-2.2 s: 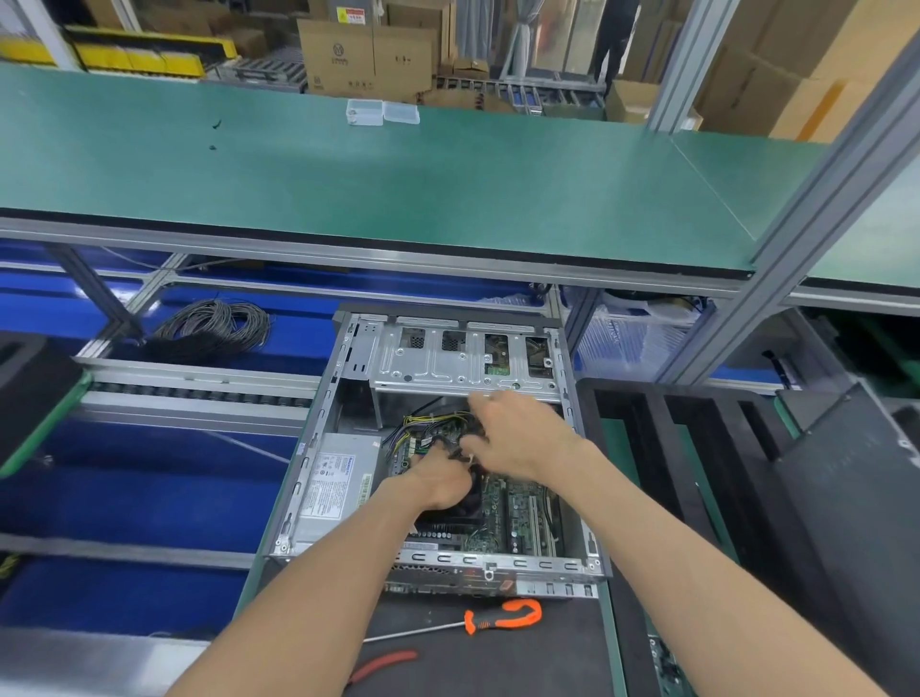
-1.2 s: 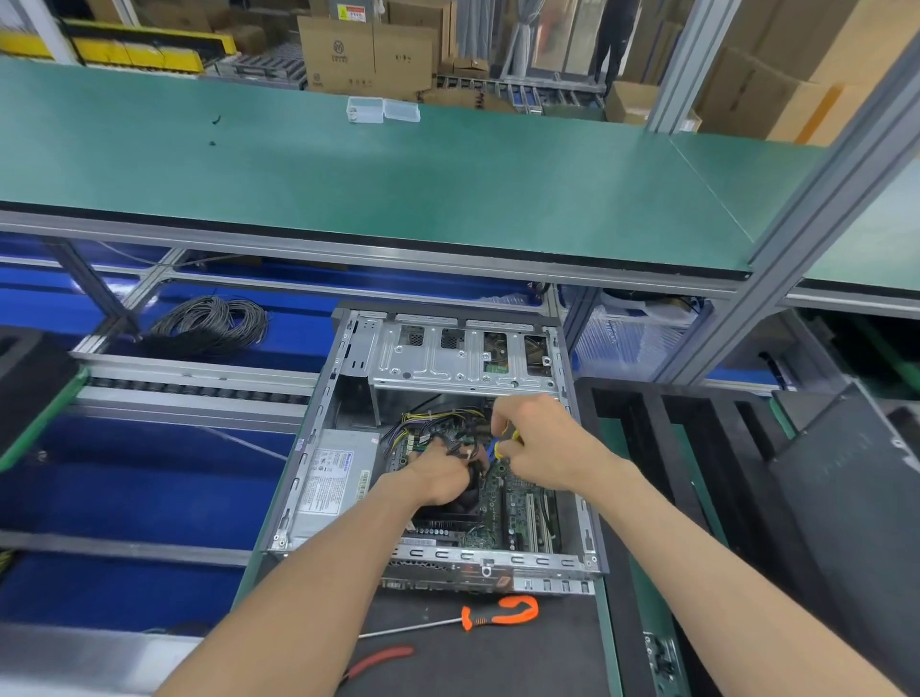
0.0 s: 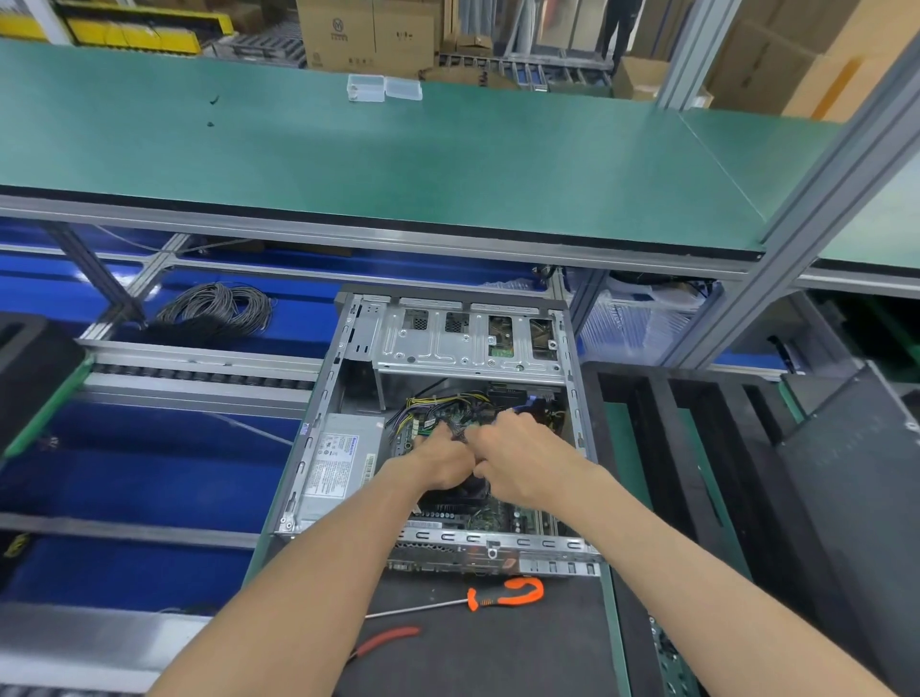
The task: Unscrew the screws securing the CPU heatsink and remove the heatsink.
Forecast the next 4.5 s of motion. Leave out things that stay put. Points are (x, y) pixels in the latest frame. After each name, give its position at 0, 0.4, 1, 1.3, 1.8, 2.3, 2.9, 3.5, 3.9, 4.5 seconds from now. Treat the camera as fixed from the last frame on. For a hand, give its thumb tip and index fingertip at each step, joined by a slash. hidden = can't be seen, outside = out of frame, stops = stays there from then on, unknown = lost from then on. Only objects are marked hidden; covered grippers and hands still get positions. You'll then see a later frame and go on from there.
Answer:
yellow and black screwdriver: hidden hidden hidden hidden hidden hidden hidden (452, 395) (432, 407) (420, 403)
left hand: (470, 458)/(456, 444) (471, 454)/(462, 438) (483, 463)/(478, 461) (462, 454)/(468, 455) (463, 451)/(469, 445) (465, 455)/(465, 455) (432, 414)/(445, 420) (407, 440)/(420, 433) (406, 436)/(421, 429) (415, 435)/(419, 430)
right hand: (480, 458)/(484, 447) (487, 453)/(484, 444) (509, 473)/(490, 479) (490, 471)/(491, 473) (483, 457)/(486, 453) (478, 450)/(477, 446) (468, 447)/(483, 434) (454, 398)/(449, 393) (435, 406)/(432, 400) (405, 403)/(414, 391)

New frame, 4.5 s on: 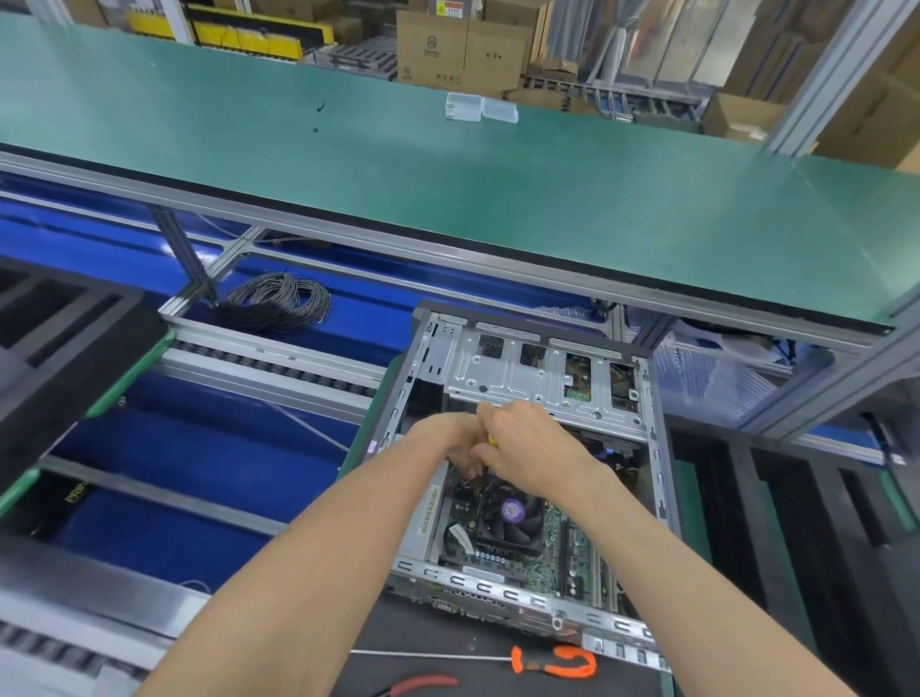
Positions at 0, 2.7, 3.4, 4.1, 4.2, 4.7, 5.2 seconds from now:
left hand: (475, 468)/(478, 462) (466, 388)/(471, 390) (474, 378)/(478, 405) (468, 369)/(476, 404) (467, 367)/(477, 405) (469, 382)/(465, 412) (475, 439)/(497, 417)

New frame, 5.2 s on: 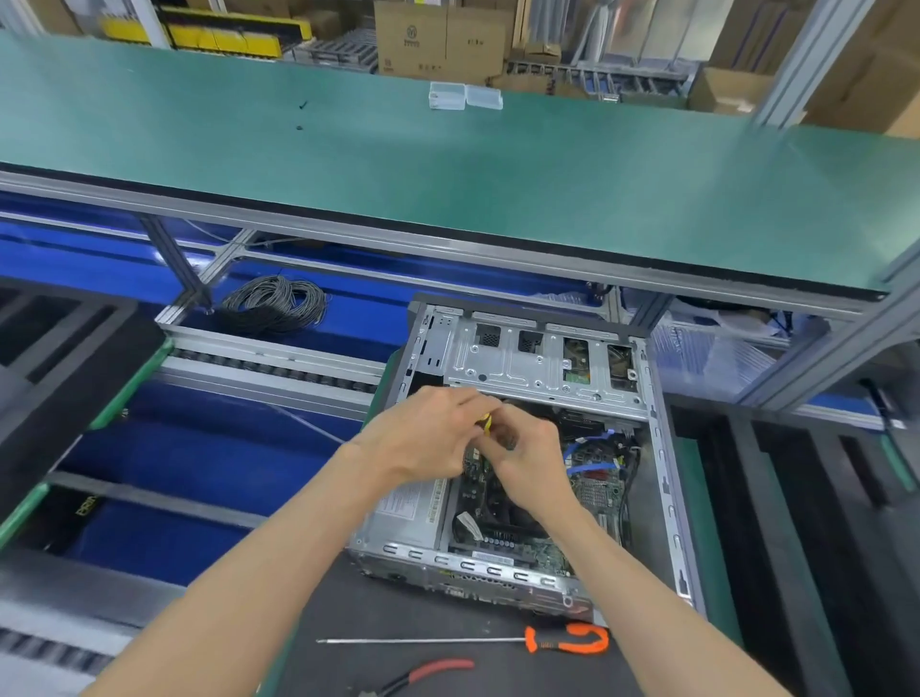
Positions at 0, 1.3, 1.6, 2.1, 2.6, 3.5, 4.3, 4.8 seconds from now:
left hand: (477, 427)/(497, 404) (525, 416)/(475, 421) (498, 411)/(479, 420) (499, 415)/(485, 409) (501, 413)/(476, 401) (511, 416)/(485, 408) (480, 422)/(480, 419) (508, 423)/(492, 411)
right hand: (473, 427)/(482, 434) (489, 448)/(491, 448) (482, 449)/(478, 449) (480, 441)/(477, 447) (481, 437)/(486, 435) (486, 443)/(487, 448) (480, 440)/(469, 429) (478, 452)/(491, 456)

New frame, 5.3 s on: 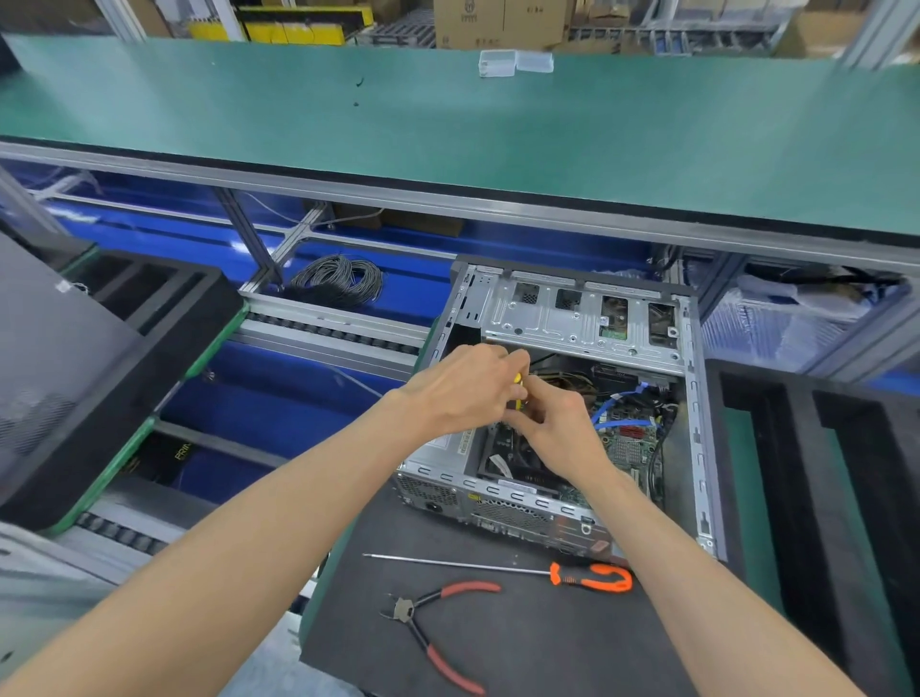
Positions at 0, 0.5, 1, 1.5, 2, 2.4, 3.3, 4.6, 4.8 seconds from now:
left hand: (522, 382)/(516, 373) (520, 384)/(513, 373) (536, 390)/(517, 384) (526, 396)/(502, 385) (531, 405)/(496, 394) (502, 382)/(489, 392) (525, 400)/(506, 396) (533, 398)/(499, 392) (511, 383)/(507, 385)
right hand: (500, 409)/(510, 403) (499, 412)/(507, 402) (500, 422)/(513, 414) (496, 425)/(492, 426) (492, 433)/(495, 423) (490, 432)/(499, 420) (498, 433)/(517, 440) (494, 427)/(511, 440) (503, 429)/(520, 441)

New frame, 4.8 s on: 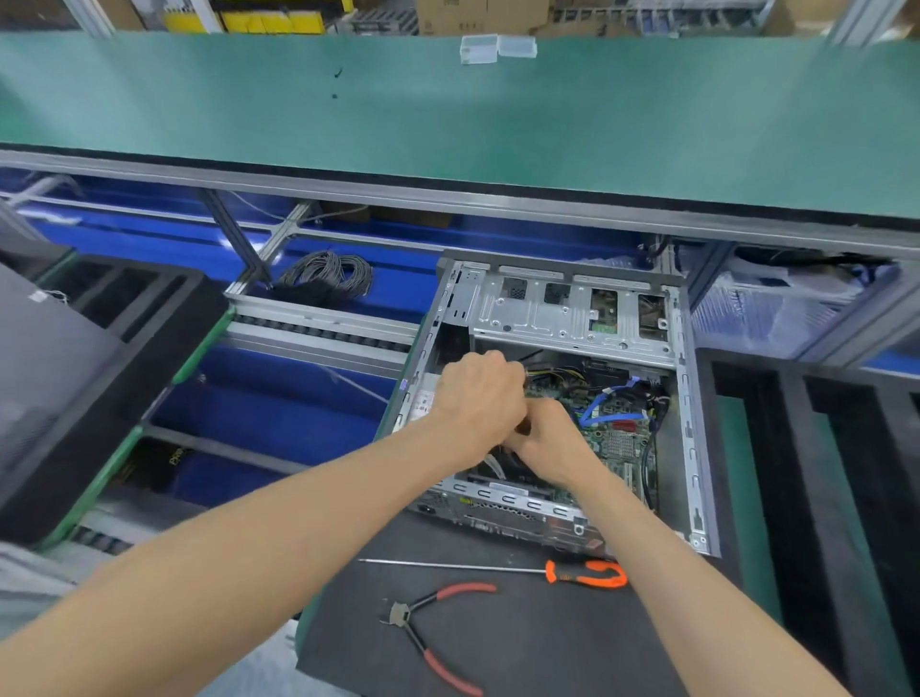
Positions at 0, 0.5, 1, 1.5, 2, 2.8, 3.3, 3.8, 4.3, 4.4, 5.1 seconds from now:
yellow and black screwdriver: hidden hidden (515, 378) (471, 316) (470, 318) (471, 324) (503, 360) (504, 393) (498, 405) (499, 410) hidden
left hand: (500, 383)/(496, 385) (490, 378)/(486, 383) (535, 377)/(501, 387) (484, 309)/(489, 330) (482, 314)/(483, 338) (481, 318)/(488, 344) (511, 350)/(512, 333) (511, 381)/(517, 356) (501, 383)/(523, 366) (500, 389)/(523, 375) (517, 395)/(482, 388)
right hand: (494, 430)/(510, 442) (478, 426)/(497, 435) (493, 419)/(508, 435) (513, 473)/(527, 387) (526, 479)/(527, 404) (526, 478)/(530, 404) (496, 408)/(494, 399) (495, 428)/(497, 430) (496, 433)/(495, 436) (496, 434)/(500, 437) (488, 421)/(493, 429)

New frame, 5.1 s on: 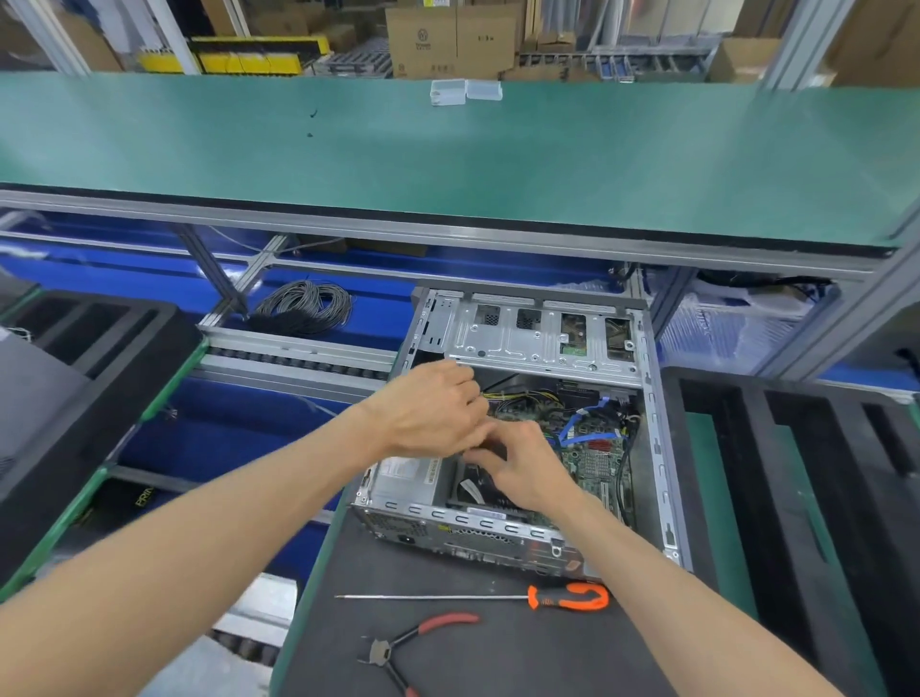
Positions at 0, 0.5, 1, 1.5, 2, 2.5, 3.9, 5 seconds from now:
left hand: (491, 419)/(457, 413) (499, 427)/(467, 428) (494, 430)/(463, 433) (485, 434)/(452, 433) (460, 436)/(459, 424) (457, 432)/(444, 438) (481, 398)/(460, 401) (491, 418)/(471, 412)
right hand: (465, 446)/(469, 454) (463, 463)/(495, 475) (460, 464)/(489, 475) (457, 461)/(471, 475) (461, 452)/(469, 460) (457, 458)/(459, 452) (503, 504)/(511, 427) (507, 504)/(513, 439)

